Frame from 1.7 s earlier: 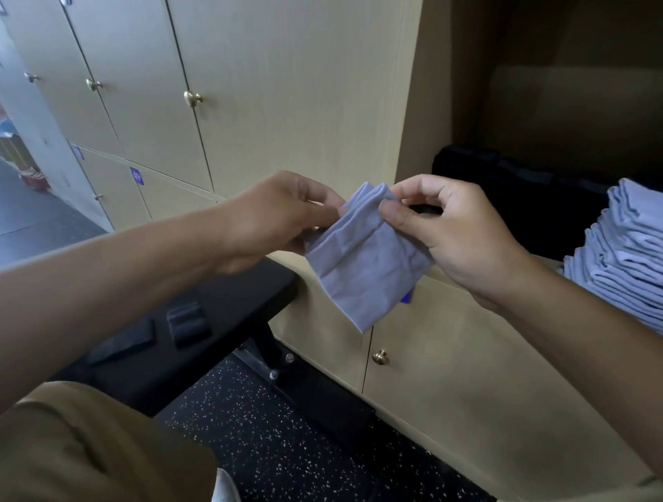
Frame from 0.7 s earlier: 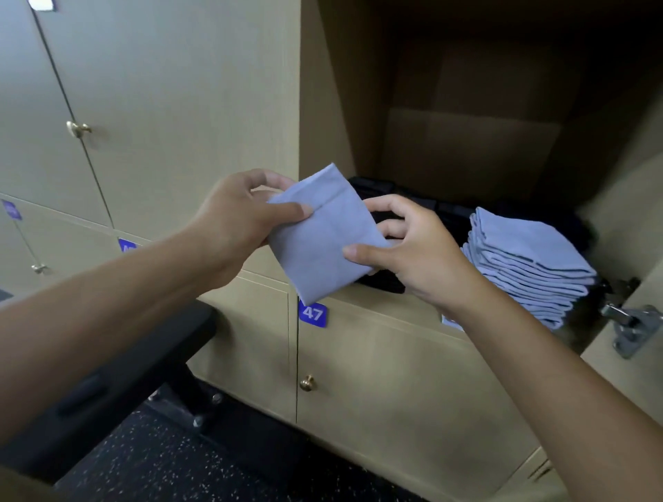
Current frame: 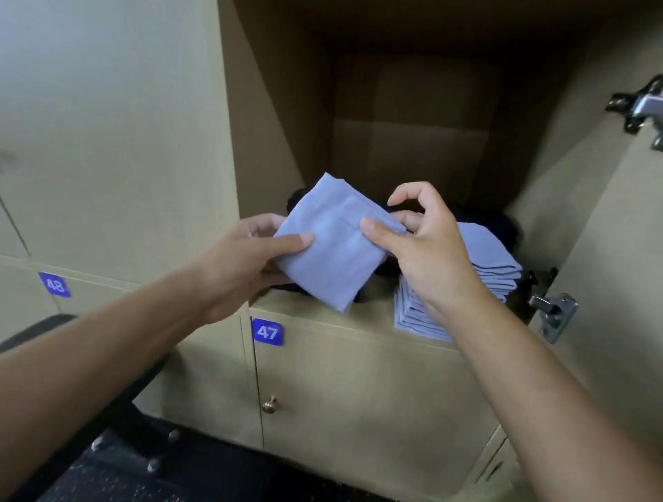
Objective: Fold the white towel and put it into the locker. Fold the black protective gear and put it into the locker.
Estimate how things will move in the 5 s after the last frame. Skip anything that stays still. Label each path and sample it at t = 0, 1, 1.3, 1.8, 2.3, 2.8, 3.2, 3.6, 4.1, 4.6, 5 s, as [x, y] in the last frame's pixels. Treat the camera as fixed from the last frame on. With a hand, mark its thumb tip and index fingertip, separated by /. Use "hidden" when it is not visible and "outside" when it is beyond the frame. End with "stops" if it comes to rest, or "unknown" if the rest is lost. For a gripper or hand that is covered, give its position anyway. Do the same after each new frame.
white folded towel: [337, 241] [463, 219] [457, 232] [440, 246] [439, 235] [460, 225] stops
left hand: [310, 238]/[307, 238] [448, 219]/[449, 200] [449, 228]/[445, 210] [440, 251]/[420, 237] [425, 228]/[416, 219] [302, 277]/[299, 279] [164, 341]/[156, 344] outside outside outside outside
right hand: [365, 221]/[389, 204] [514, 224]/[505, 205] [501, 232]/[503, 223] [475, 250]/[483, 246] [474, 227]/[477, 224] [336, 265]/[338, 267] [240, 324]/[237, 319] [130, 359]/[130, 351] outside/[22, 409] outside/[24, 418] outside/[10, 413]

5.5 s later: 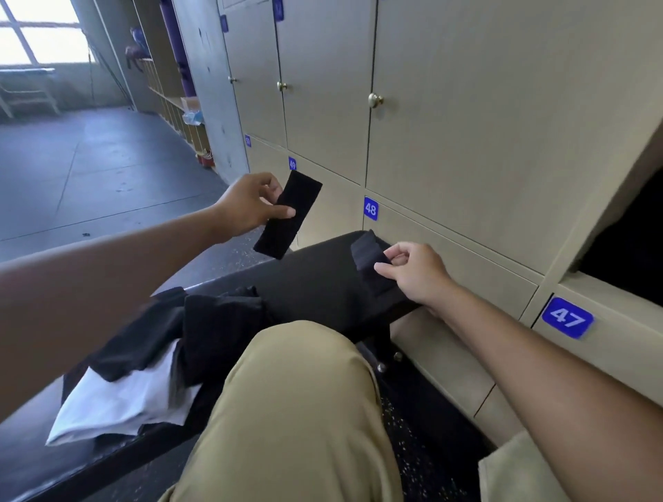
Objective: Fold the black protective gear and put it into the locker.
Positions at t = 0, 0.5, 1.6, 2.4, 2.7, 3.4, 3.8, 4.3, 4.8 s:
black perforated strap: [371, 262] [476, 222] [529, 232] [506, 285] [497, 304] [513, 313] [587, 289] outside outside
black perforated strap with oval pad: [288, 214] [378, 215] [492, 271] [478, 274] [478, 280] [494, 283] [484, 297] [485, 309] [485, 312]
left hand: [290, 212]/[275, 202] [384, 195]/[382, 187] [516, 238]/[517, 245] [523, 270]/[515, 280] [523, 279]/[530, 293] [520, 261]/[525, 304] [510, 260]/[529, 298] [522, 273]/[527, 316] [523, 278]/[527, 322]
right hand: [375, 266]/[382, 259] [491, 231]/[491, 225] [552, 280]/[550, 269] [526, 289]/[524, 273] [527, 315]/[519, 294] [532, 341]/[539, 311] [598, 320]/[610, 287] outside outside

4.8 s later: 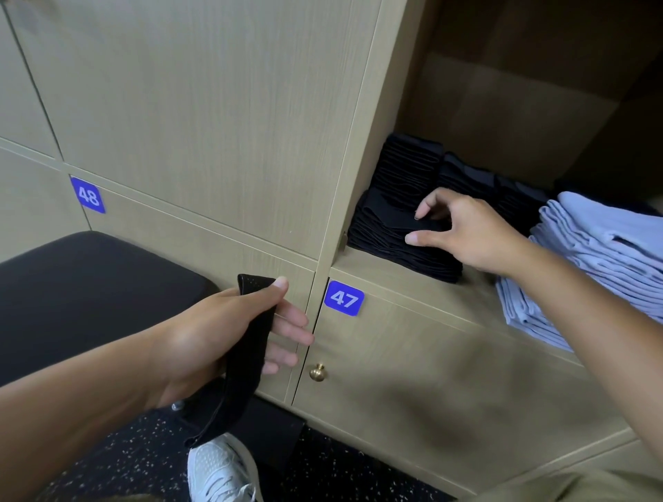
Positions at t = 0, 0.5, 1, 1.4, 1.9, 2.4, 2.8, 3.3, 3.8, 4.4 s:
black perforated strap with oval pad: [247, 352] [246, 353] [246, 355] [243, 354] [255, 342] [270, 338] [311, 326] [303, 292] [308, 276] [408, 215]
left hand: [290, 280]/[305, 329] [292, 285]/[305, 331] [295, 287]/[305, 333] [291, 279]/[304, 325] [252, 213]/[297, 284] [277, 243]/[325, 284] [297, 305]/[278, 317] [297, 293]/[295, 308] [307, 284]/[305, 299] [326, 321]/[311, 315]
right hand: [406, 238]/[419, 221] [399, 233]/[411, 215] [376, 241]/[383, 210] [379, 244]/[384, 212] [355, 231]/[360, 225] [298, 278]/[308, 289] [324, 264]/[324, 254] [298, 328]/[315, 283] [305, 312]/[323, 271] [417, 249]/[416, 221]

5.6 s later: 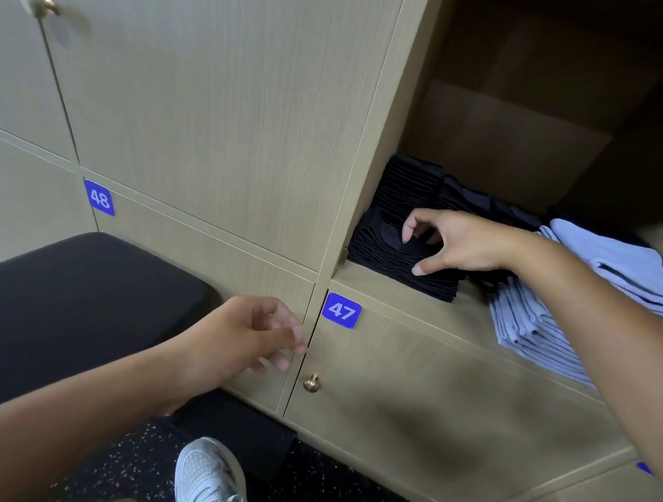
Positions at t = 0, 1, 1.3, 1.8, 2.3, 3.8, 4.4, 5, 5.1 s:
black perforated strap with oval pad: [406, 236] [391, 228] stops
black protective sleeve: hidden hidden hidden hidden hidden hidden outside [95, 384] [108, 392]
left hand: [301, 329]/[299, 336] [271, 319]/[260, 323] [254, 344]/[240, 342] outside outside outside outside [120, 290]/[112, 299] [113, 260]/[140, 299]
right hand: [412, 274]/[405, 243] [373, 269]/[381, 259] [300, 346]/[310, 338] [103, 385]/[122, 377] outside outside outside [142, 266]/[161, 306] [121, 248]/[167, 301]

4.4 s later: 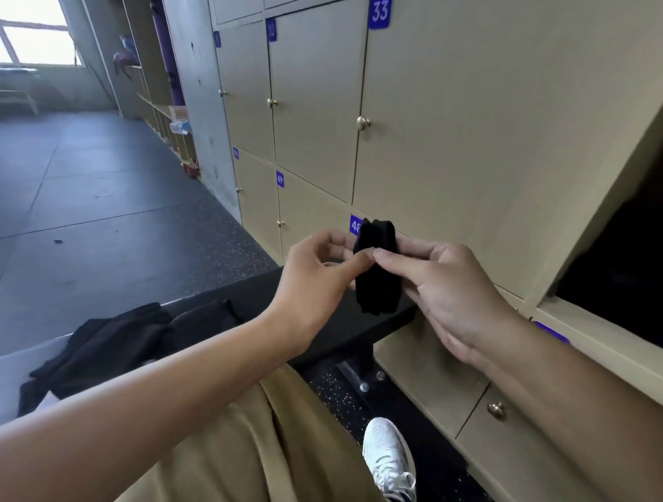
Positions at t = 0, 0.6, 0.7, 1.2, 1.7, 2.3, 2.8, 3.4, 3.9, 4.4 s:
black protective sleeve: [377, 267] [425, 301] [440, 301] [566, 277] outside outside outside outside outside outside
left hand: [371, 251]/[362, 253] [421, 269]/[410, 274] [426, 252]/[427, 276] [494, 238]/[484, 222] [592, 244]/[608, 222] outside outside outside outside outside
right hand: [376, 254]/[368, 244] [433, 258]/[426, 286] [440, 245]/[431, 283] [571, 272]/[554, 248] outside/[635, 246] outside outside outside outside outside

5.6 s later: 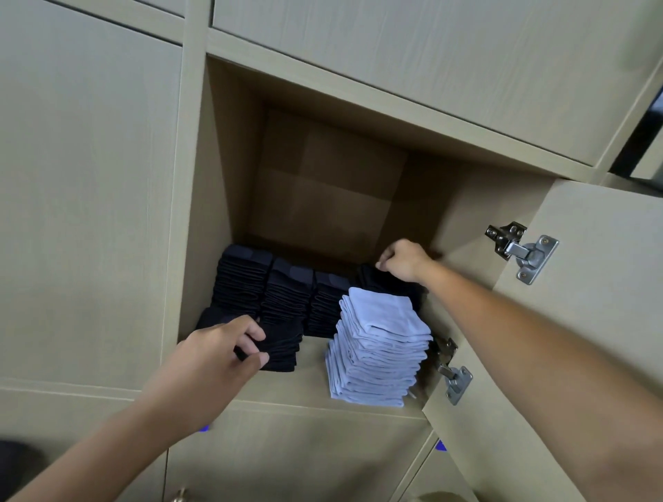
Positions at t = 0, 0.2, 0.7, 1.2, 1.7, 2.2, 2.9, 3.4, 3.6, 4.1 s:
left hand: [265, 350]/[266, 341] [262, 353]/[262, 347] [254, 356]/[253, 348] [240, 359]/[237, 353] [205, 380]/[197, 379] [130, 449]/[116, 444] outside unknown
right hand: [377, 264]/[382, 264] [358, 267]/[374, 267] [366, 277]/[376, 276] [359, 260]/[363, 266] [268, 339]/[267, 346] [213, 410]/[213, 404] outside/[35, 494] outside outside outside

